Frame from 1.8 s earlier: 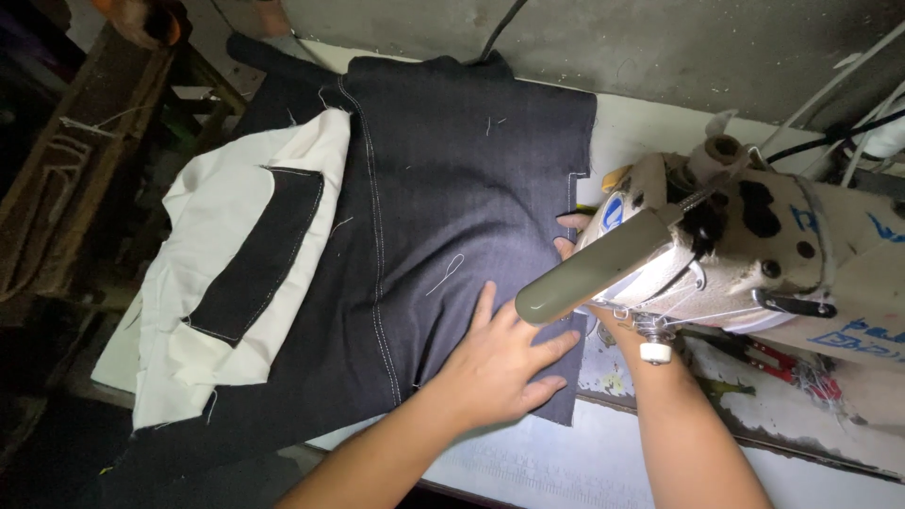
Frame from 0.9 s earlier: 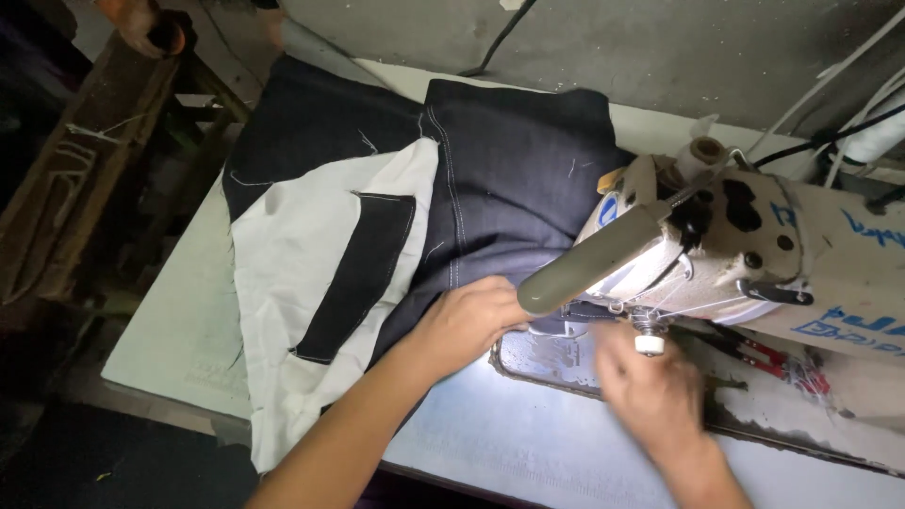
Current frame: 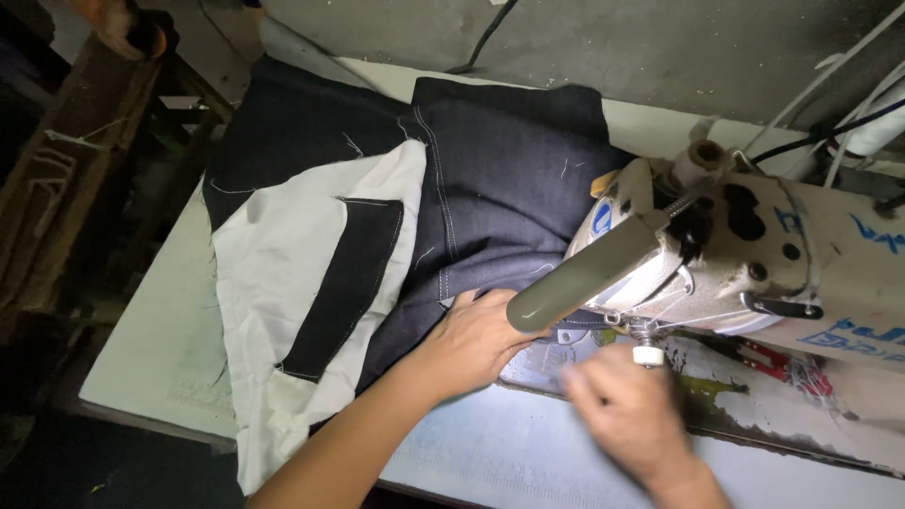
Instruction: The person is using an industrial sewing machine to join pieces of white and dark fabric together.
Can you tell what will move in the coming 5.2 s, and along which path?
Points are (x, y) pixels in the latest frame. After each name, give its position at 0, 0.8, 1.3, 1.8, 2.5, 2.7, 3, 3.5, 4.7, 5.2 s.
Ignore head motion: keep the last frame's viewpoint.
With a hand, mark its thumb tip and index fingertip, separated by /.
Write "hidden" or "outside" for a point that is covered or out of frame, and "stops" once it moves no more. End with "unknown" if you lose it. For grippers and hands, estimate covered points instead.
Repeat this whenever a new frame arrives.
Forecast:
dark garment piece with white pocket lining: (403, 247) (403, 242) (402, 242) (403, 244) (376, 272) (380, 270) (375, 268) (382, 262) stops
left hand: (526, 338)/(553, 339) (502, 330)/(558, 337) (512, 328)/(525, 334) (512, 329)/(541, 325) (540, 404)/(550, 369) (547, 372)/(541, 363) (548, 381)/(558, 356) (553, 363)/(565, 342) (551, 359)/(564, 337) (550, 355)/(567, 335)
right hand: (566, 374)/(574, 374) (637, 372)/(603, 333) (640, 367)/(592, 320) (639, 361)/(591, 319) (624, 318)/(615, 306) (623, 326)/(618, 336) (659, 351)/(650, 390) (666, 365)/(648, 370) (647, 356)/(660, 391) (645, 356)/(641, 355)

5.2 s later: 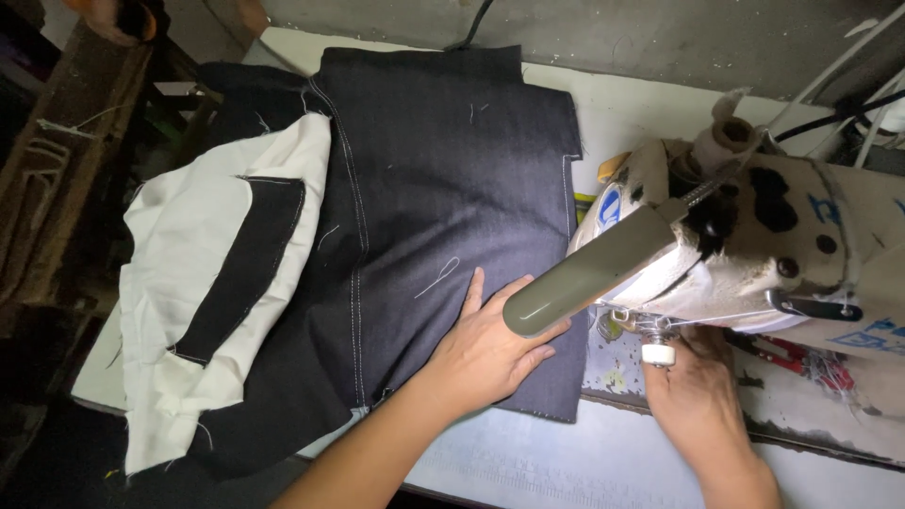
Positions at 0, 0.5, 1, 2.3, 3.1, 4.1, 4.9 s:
dark garment piece with white pocket lining: (368, 254) (360, 262) (411, 231) (408, 208) (296, 315) (320, 397) (333, 374)
red thread snips: (783, 355) (783, 355) (783, 355) (783, 355) (633, 408) outside (711, 479)
left hand: (548, 351)/(566, 330) (607, 420)/(588, 350) (494, 322)/(517, 307) (529, 299)/(537, 292) (440, 377)/(403, 322) outside/(513, 502) outside/(512, 449)
right hand: (650, 350)/(646, 347) (613, 310)/(636, 298) (648, 353)/(666, 362) (700, 375)/(716, 376) (649, 403)/(651, 375) (616, 504)/(588, 461) (537, 459)/(561, 409)

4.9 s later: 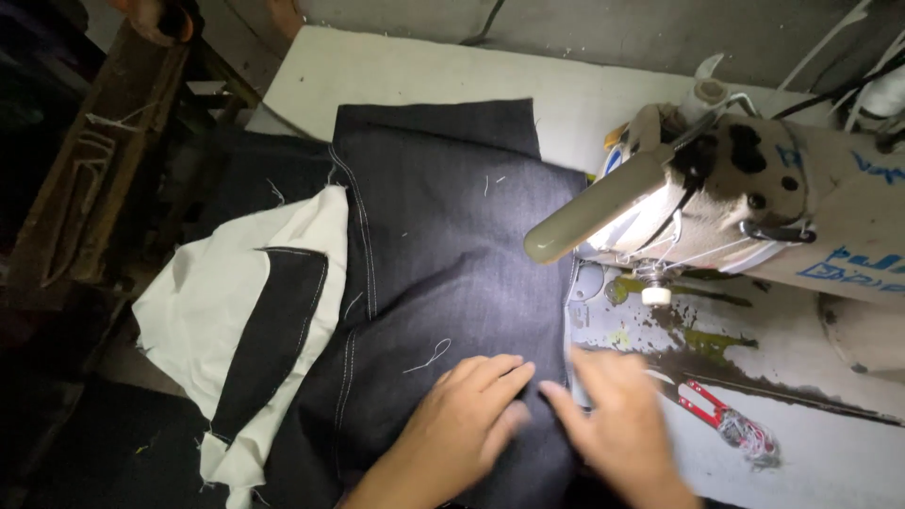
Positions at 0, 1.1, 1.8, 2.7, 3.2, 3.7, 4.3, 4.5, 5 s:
dark garment piece with white pocket lining: (375, 311) (360, 316) (300, 204) (305, 253) (383, 115) (370, 251) (361, 218) (379, 256) (368, 264)
left hand: (524, 431)/(528, 372) (508, 483)/(539, 435) (143, 293)/(150, 263) (257, 281)/(260, 286) outside (184, 312)/(117, 229) (242, 228)/(247, 232) (286, 396)/(347, 372) (437, 326)/(479, 322)
right hand: (550, 389)/(571, 348) (562, 326)/(571, 296) (513, 309)/(501, 294) (417, 243)/(421, 261) unknown

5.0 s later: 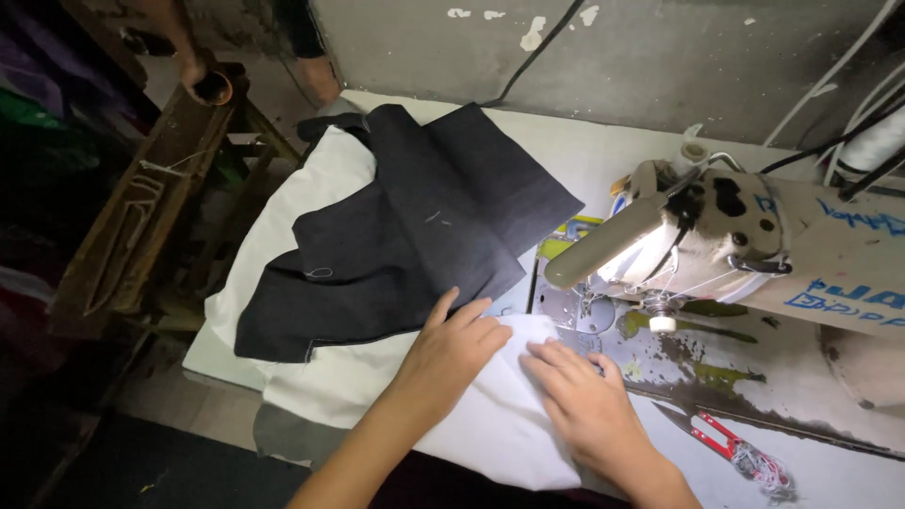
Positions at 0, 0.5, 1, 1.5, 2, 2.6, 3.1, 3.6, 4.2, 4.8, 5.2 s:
dark garment piece with white pocket lining: (403, 290) (406, 296) (412, 289) (412, 289) (422, 304) (418, 301) (418, 304) (421, 303) (412, 263) stops
left hand: (464, 346)/(502, 342) (457, 363)/(516, 353) (546, 418)/(554, 359) (470, 325)/(502, 327) (573, 361)/(551, 363) (578, 359)/(538, 355) (583, 363)/(559, 354) (587, 357)/(576, 334) (572, 344)/(582, 318) (570, 332)/(569, 324) (543, 470)/(510, 460)
right hand: (548, 394)/(524, 363) (561, 427)/(570, 377) (568, 435)/(579, 370) (566, 433)/(581, 369) (577, 429)/(583, 368) (589, 420)/(586, 372) (602, 423)/(592, 371) (606, 412)/(585, 376) (634, 358)/(586, 323) (620, 357)/(602, 336) (575, 457)/(568, 444)

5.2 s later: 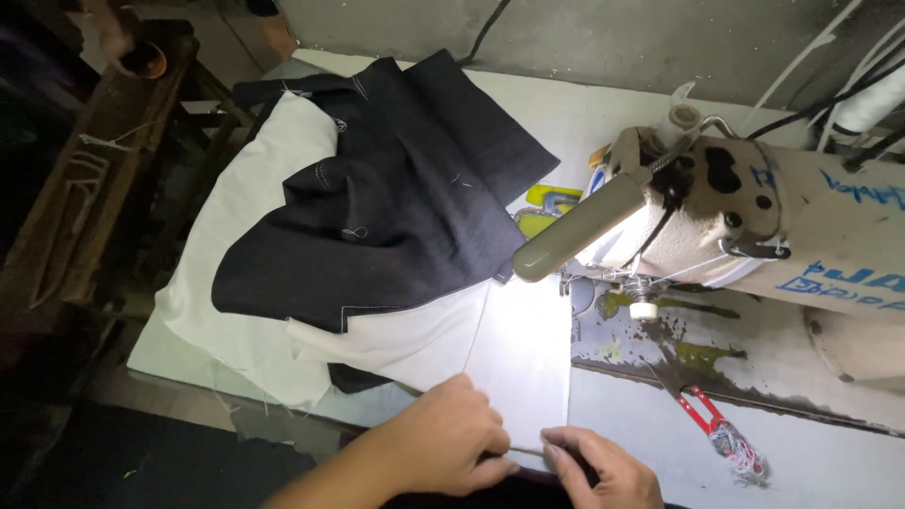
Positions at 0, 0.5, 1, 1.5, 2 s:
dark garment piece with white pocket lining: (371, 252) (370, 248) (373, 238) (368, 206) (346, 209)
left hand: (515, 471)/(480, 460) (417, 341)/(434, 327) (514, 388)/(550, 383) (526, 288)/(553, 299) (553, 294)/(532, 252)
right hand: (550, 453)/(543, 438) (543, 439)/(531, 417) (565, 432)/(548, 411) (639, 414)/(626, 395) (694, 414)/(693, 388)

